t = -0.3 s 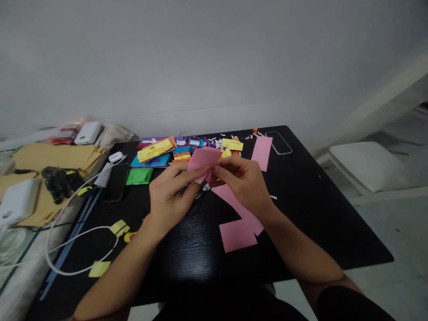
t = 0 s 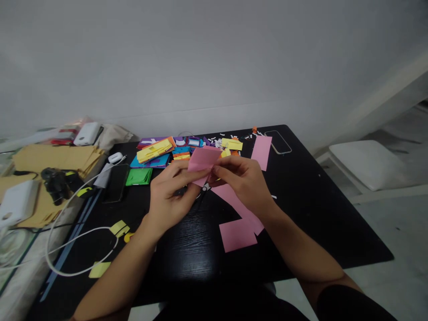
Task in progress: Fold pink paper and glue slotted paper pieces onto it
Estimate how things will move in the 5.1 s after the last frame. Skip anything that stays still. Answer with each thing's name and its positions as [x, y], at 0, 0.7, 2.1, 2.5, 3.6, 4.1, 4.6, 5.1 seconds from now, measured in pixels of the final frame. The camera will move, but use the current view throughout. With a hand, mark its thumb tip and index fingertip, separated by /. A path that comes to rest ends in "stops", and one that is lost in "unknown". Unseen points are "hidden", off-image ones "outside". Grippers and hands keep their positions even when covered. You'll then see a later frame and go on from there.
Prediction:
creased pink paper: [203, 163] [204, 161] [202, 159] [204, 159] [203, 176] [203, 176] [202, 179] [203, 184]
left hand: [201, 178]/[214, 173] [203, 177]/[195, 173] [195, 177]/[204, 172] [191, 175]/[194, 171] [193, 172]/[196, 167] [187, 176]/[202, 179] [199, 180]/[201, 175] [199, 181]/[203, 179]
right hand: [206, 168]/[211, 169] [209, 167]/[213, 166] [207, 169]/[209, 167] [208, 171]/[214, 165] [213, 171]/[210, 165] [210, 173]/[213, 168] [203, 183]/[205, 169] [202, 181]/[204, 178]

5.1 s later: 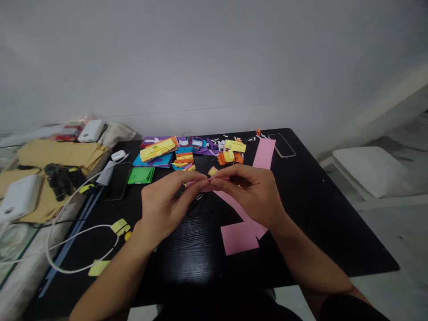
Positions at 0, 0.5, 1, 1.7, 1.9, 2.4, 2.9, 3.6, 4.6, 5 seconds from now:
left hand: [204, 183]/[208, 181] [204, 186]/[209, 178] [205, 186]/[208, 183] [204, 183]/[208, 180] [203, 183]/[207, 183] [204, 184]/[205, 186] [205, 183]/[208, 183] [205, 184]/[210, 179] [201, 178]/[199, 172] [202, 180]/[202, 181]
right hand: [208, 183]/[210, 180] [211, 180]/[208, 177] [210, 182]/[209, 182] [211, 181]/[214, 178] [211, 181]/[214, 180] [212, 182]/[211, 181] [208, 183]/[209, 182] [210, 182]/[211, 180] [215, 177]/[215, 178] [215, 179]/[217, 177]

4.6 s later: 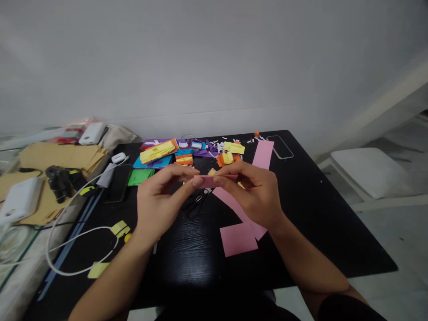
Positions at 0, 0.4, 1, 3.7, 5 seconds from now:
creased pink paper: [208, 182] [209, 185] [210, 184] [201, 182] [203, 173]
left hand: [200, 179]/[197, 173] [201, 181]/[200, 182] [202, 181]/[206, 179] [190, 176]/[191, 180] [194, 173]/[193, 165]

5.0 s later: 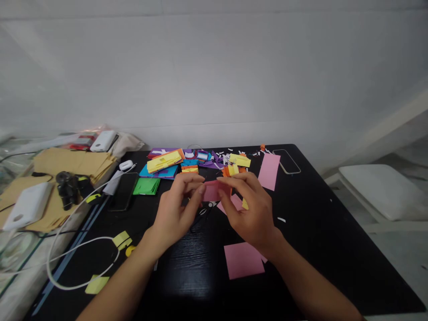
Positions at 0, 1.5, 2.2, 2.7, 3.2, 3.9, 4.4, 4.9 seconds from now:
creased pink paper: [212, 191] [216, 210] [217, 200] [217, 199] [216, 199] [213, 203] [213, 205] [212, 208]
left hand: [202, 190]/[202, 181] [206, 194]/[212, 193] [211, 197]/[211, 193] [211, 196]/[214, 194] [208, 198]/[210, 199] [209, 199]/[210, 197] [207, 198]/[210, 193] [211, 201]/[214, 193]
right hand: [225, 187]/[218, 181] [220, 201]/[212, 200] [221, 192]/[220, 193] [227, 193]/[219, 190] [227, 195]/[224, 185] [219, 202]/[222, 200] [219, 198]/[216, 187] [219, 198]/[220, 196]

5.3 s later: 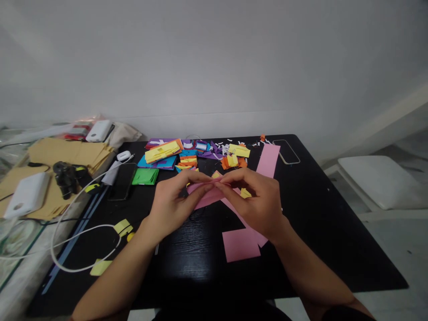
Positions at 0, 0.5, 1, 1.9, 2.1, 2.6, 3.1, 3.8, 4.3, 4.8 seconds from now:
left hand: [209, 186]/[210, 181] [207, 186]/[210, 184] [213, 189]/[215, 185] [211, 190]/[214, 183] [211, 190]/[213, 185] [214, 197]/[216, 185] [217, 201]/[220, 181] [207, 195]/[218, 178] [209, 182]/[210, 172] [207, 183]/[211, 173]
right hand: [218, 183]/[219, 185] [217, 184]/[220, 185] [216, 185]/[216, 184] [216, 186]/[216, 185] [215, 188]/[215, 187] [211, 192]/[210, 192] [210, 192]/[208, 194] [215, 188]/[214, 190] [214, 188]/[217, 172] [223, 181]/[215, 181]

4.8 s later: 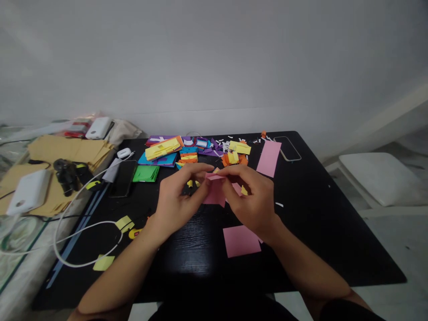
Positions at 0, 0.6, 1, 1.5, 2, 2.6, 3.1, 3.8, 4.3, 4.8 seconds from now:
creased pink paper: [215, 190] [216, 189] [217, 189] [216, 189] [217, 190] [218, 191] [216, 190] [212, 183] [214, 175] [216, 193]
left hand: [208, 179]/[212, 169] [205, 181]/[212, 179] [204, 185]/[211, 176] [210, 181]/[213, 177] [212, 181]/[214, 177] [209, 180]/[212, 181] [208, 178]/[209, 182] [202, 171]/[202, 176] [204, 171]/[200, 183] [208, 185]/[221, 177]
right hand: [224, 178]/[216, 177] [220, 176]/[218, 176] [220, 178]/[219, 179] [219, 180]/[217, 178] [219, 179]/[218, 180] [218, 177]/[216, 178] [217, 174]/[217, 177] [213, 183]/[218, 171] [223, 170]/[229, 161] [217, 175]/[216, 174]

